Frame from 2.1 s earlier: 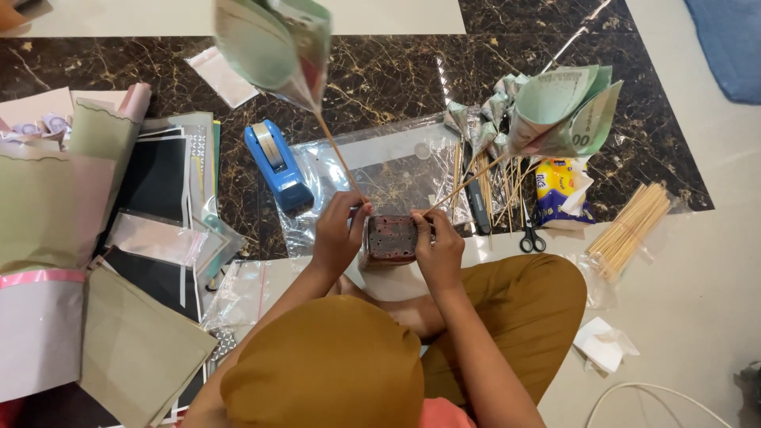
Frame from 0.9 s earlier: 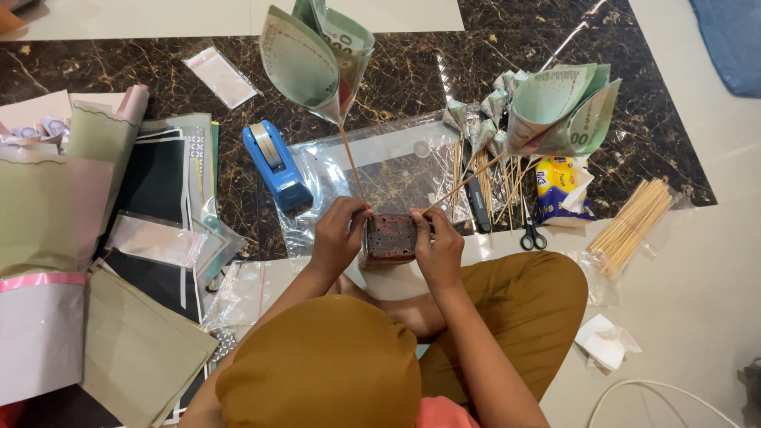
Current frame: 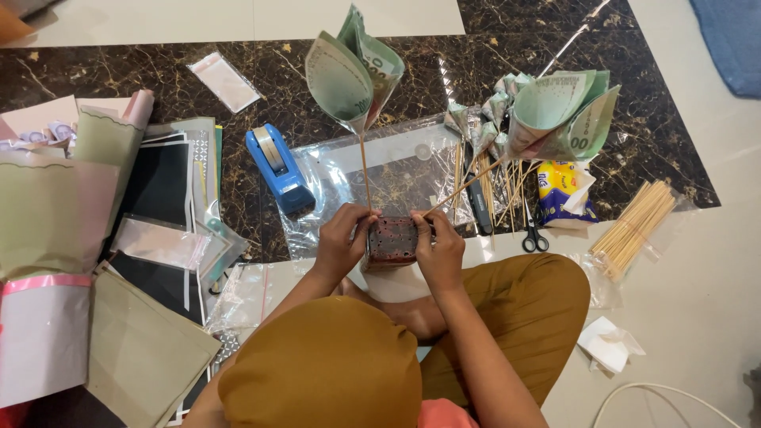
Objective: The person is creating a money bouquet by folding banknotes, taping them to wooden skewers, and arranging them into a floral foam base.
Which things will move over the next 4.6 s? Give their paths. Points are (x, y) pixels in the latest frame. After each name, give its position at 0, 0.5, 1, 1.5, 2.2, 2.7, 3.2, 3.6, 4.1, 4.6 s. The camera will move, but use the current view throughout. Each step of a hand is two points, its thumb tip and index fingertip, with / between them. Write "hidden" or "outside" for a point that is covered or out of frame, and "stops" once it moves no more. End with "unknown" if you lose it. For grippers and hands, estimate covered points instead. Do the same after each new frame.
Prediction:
green banknote flower on skewer: (354, 78) (355, 94) (360, 108) (355, 107) (357, 108) (350, 111) (359, 122) (365, 109) (374, 103) (376, 99)
small banknote flower on skewer: hidden hidden hidden hidden hidden hidden hidden (621, 149) (491, 186) (459, 184)
left hand: (374, 214)/(374, 215) (374, 217)/(375, 219) (374, 218)/(377, 219) (373, 220)/(374, 219) (376, 222)/(378, 216) (375, 220)/(377, 219) (374, 221)/(374, 218) (378, 225)/(375, 216) (387, 237)/(393, 216) (391, 251)/(394, 215)
right hand: (416, 214)/(415, 218) (416, 215)/(416, 220) (415, 213)/(419, 220) (414, 215)/(415, 219) (440, 219)/(442, 217) (460, 219)/(462, 212) (459, 201)/(463, 199) (493, 208)/(504, 200) (402, 235)/(408, 230) (398, 235)/(401, 230)

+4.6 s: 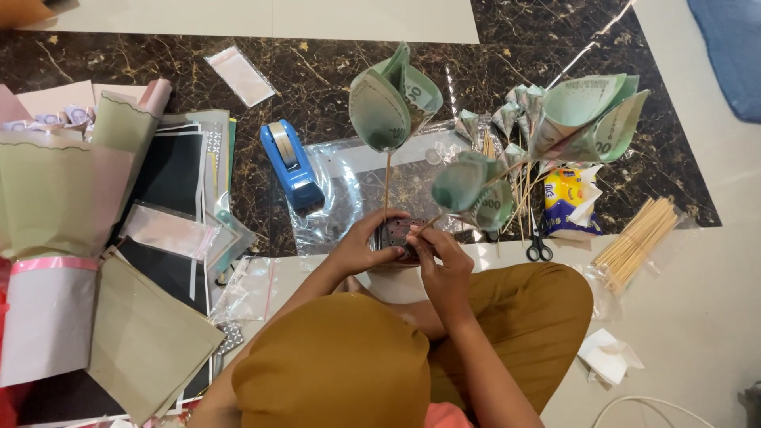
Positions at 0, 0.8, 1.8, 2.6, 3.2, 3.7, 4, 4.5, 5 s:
green banknote flower on skewer: (394, 103) (384, 104) (361, 118) (360, 125) (385, 107) stops
green banknote flower on skewer: (585, 120) (580, 120) (577, 130) (574, 134) (574, 123) stops
small banknote flower on skewer: (473, 190) (602, 248) (575, 199) hidden hidden (578, 192) stops
small banknote flower on skewer: hidden hidden hidden (532, 70) (691, 163) (486, 99) (480, 98) (485, 97) (518, 216)
left hand: (401, 254)/(406, 217) (386, 223)/(392, 216) (388, 223)/(394, 218) (388, 221)/(393, 217) (391, 226)/(394, 213) (400, 236)/(398, 213) (401, 239)/(399, 214) (402, 238)/(400, 216) (388, 222)/(398, 216)
right hand: (411, 237)/(414, 233) (462, 226)/(463, 226) (522, 227)/(547, 217) (504, 188)/(506, 187) (439, 240)/(445, 239) (412, 221)/(416, 218) (412, 218)/(413, 215) (410, 219)/(414, 218) (418, 220)/(419, 218)

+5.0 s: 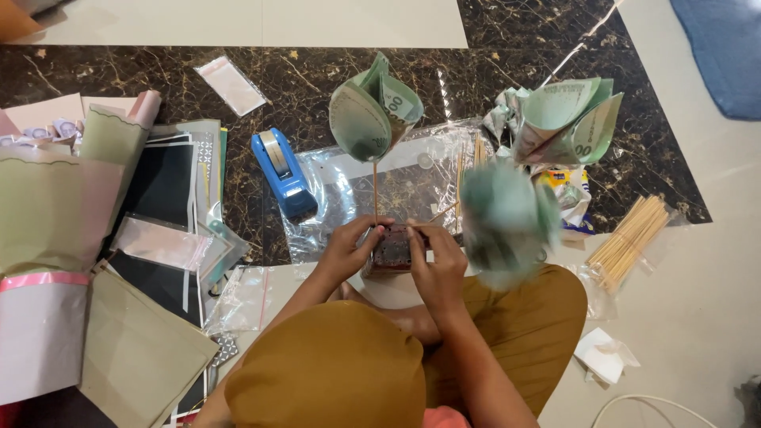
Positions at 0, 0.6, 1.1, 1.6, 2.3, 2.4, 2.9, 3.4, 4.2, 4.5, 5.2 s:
green banknote flower on skewer: (375, 113) (373, 112) (337, 90) (290, 80) (299, 85) (299, 85) (294, 87) (329, 92) (380, 92) (383, 111) (387, 121)
green banknote flower on skewer: (565, 124) (564, 124) (563, 123) (616, 102) (506, 88) (496, 88) (492, 94) (494, 105) (492, 100) stops
small banknote flower on skewer: (509, 222) (496, 190) stops
right hand: (410, 228)/(410, 226) (449, 271)/(452, 273) (427, 225)/(426, 213) (417, 220)/(413, 225) (405, 220)/(402, 223) (403, 220)/(402, 224) (404, 221)/(401, 224) (404, 221)/(400, 224) stops

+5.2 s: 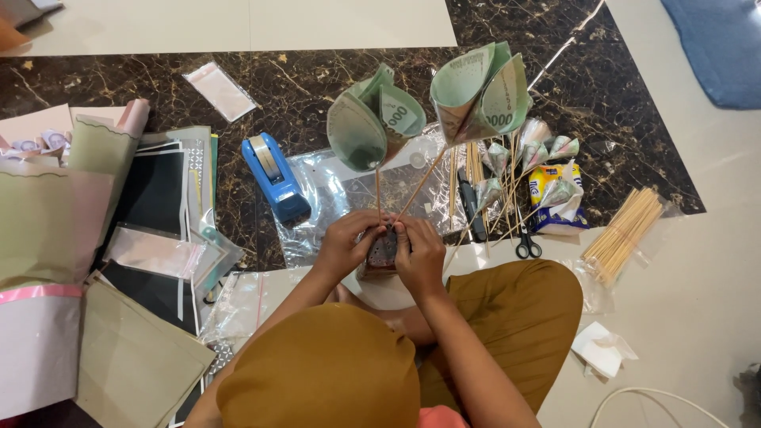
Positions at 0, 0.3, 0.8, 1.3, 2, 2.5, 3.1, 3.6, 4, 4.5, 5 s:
green banknote flower on skewer: (375, 121) (374, 121) (367, 126) (360, 113) (356, 119) (347, 128) (329, 139) (314, 140) stops
green banknote flower on skewer: (479, 95) (479, 94) (477, 96) (476, 96) (472, 95) (468, 100) (460, 108) (444, 108) (446, 108) (444, 111) (451, 113)
right hand: (398, 223)/(390, 219) (398, 222)/(390, 218) (398, 221)/(390, 220) (397, 222)/(390, 219) (407, 222)/(398, 222) (477, 234)/(477, 232) (497, 221)/(499, 214) (489, 204)/(487, 208) (505, 194)/(506, 194) (500, 208)/(505, 202) (498, 208)/(498, 201)

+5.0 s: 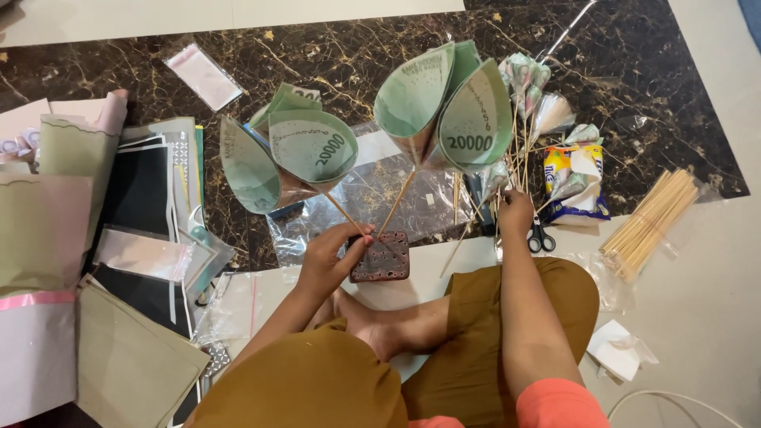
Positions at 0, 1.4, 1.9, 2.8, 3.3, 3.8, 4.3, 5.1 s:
green banknote flower on skewer: (288, 152) (329, 130) (339, 125) (336, 127) (337, 128) (337, 128) (335, 130) (330, 133)
green banknote flower on skewer: (442, 108) (463, 95) (473, 91) (472, 92) (473, 92) (474, 91) (471, 91) (455, 92)
green banknote flower on skewer: hidden (716, 122) (650, 105) (643, 124) (610, 95) (603, 109) (590, 118) (570, 112)
left hand: (369, 239)/(372, 233) (367, 246)/(369, 241) (379, 250)/(382, 238) (381, 245)/(385, 239) stops
right hand: (504, 201)/(505, 194) (435, 246)/(432, 240) (392, 242)/(396, 238) (402, 235)/(393, 241) stops

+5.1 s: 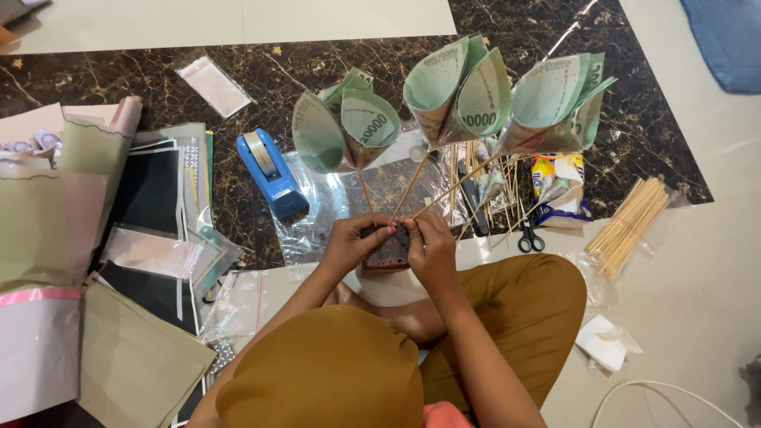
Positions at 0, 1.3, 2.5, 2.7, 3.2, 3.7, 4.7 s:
green banknote flower on skewer: (345, 126) (342, 126) (326, 131) (316, 136) (279, 146) (254, 149) (285, 144)
green banknote flower on skewer: (457, 93) (450, 92) (445, 95) (439, 98) (407, 104) (383, 110) (413, 107)
green banknote flower on skewer: (555, 107) (531, 113) (527, 117) (524, 119) (499, 126) (482, 128) (507, 124)
left hand: (392, 231)/(392, 225) (390, 231)/(391, 226) (380, 236)/(382, 222) (376, 237)/(378, 227) (367, 242)/(374, 226) (370, 233)/(370, 227) (373, 230)/(374, 225)
right hand: (405, 219)/(401, 225) (400, 222)/(395, 228) (449, 247)/(452, 241) (470, 248)/(473, 236) (587, 278)/(585, 254) (486, 222)/(481, 200) (506, 193)/(508, 191)

